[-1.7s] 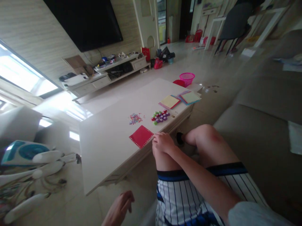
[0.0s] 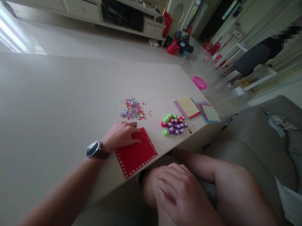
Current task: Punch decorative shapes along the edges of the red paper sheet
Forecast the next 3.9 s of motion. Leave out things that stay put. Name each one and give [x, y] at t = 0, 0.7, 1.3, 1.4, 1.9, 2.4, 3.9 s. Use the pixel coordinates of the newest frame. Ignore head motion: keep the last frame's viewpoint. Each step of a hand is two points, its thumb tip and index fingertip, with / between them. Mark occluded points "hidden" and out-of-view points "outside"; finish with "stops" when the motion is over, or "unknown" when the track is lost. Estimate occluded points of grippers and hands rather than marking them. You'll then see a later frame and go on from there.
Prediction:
red paper sheet with punched border: [135, 151] [131, 150] stops
small red craft punch: [164, 124] [164, 124] [164, 124] [164, 124] [157, 126] [149, 136] [147, 135]
left hand: [141, 140]/[138, 135] [139, 137]/[142, 132] [139, 138]/[140, 132] [139, 138]/[140, 133] [139, 138]/[140, 135] [139, 134]/[142, 134] [139, 134]/[142, 133]
right hand: [159, 190]/[159, 195] [155, 194]/[156, 197] [167, 127]/[165, 124] [166, 126]/[163, 124] [158, 128]/[157, 128] [150, 138]/[147, 136] [143, 138]/[145, 136]

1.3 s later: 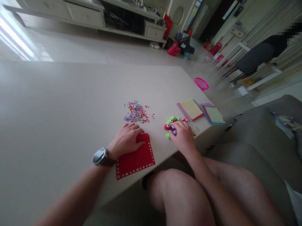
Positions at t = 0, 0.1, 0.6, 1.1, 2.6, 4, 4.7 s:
small red craft punch: [167, 127] [167, 127] [161, 129] [153, 139] [151, 138] [153, 138] [156, 137]
left hand: [143, 141]/[143, 135] [143, 141]/[144, 136] [143, 141]/[144, 138] [143, 137]/[145, 137] [143, 137]/[146, 136] [153, 141]/[151, 145] [147, 135]/[149, 136]
right hand: [171, 130]/[168, 127] [169, 129]/[167, 127] [162, 132]/[160, 132] [154, 141]/[151, 139] [147, 141]/[149, 140] [150, 142]/[151, 140] [155, 138]/[154, 136]

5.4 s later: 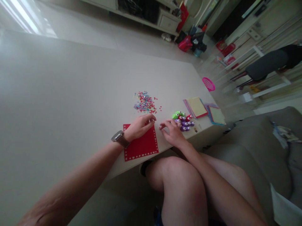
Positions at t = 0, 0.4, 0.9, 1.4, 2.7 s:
small red craft punch: [162, 127] [169, 124] stops
right hand: [163, 130]/[159, 127] [169, 128]/[165, 121] [175, 141]/[173, 132] stops

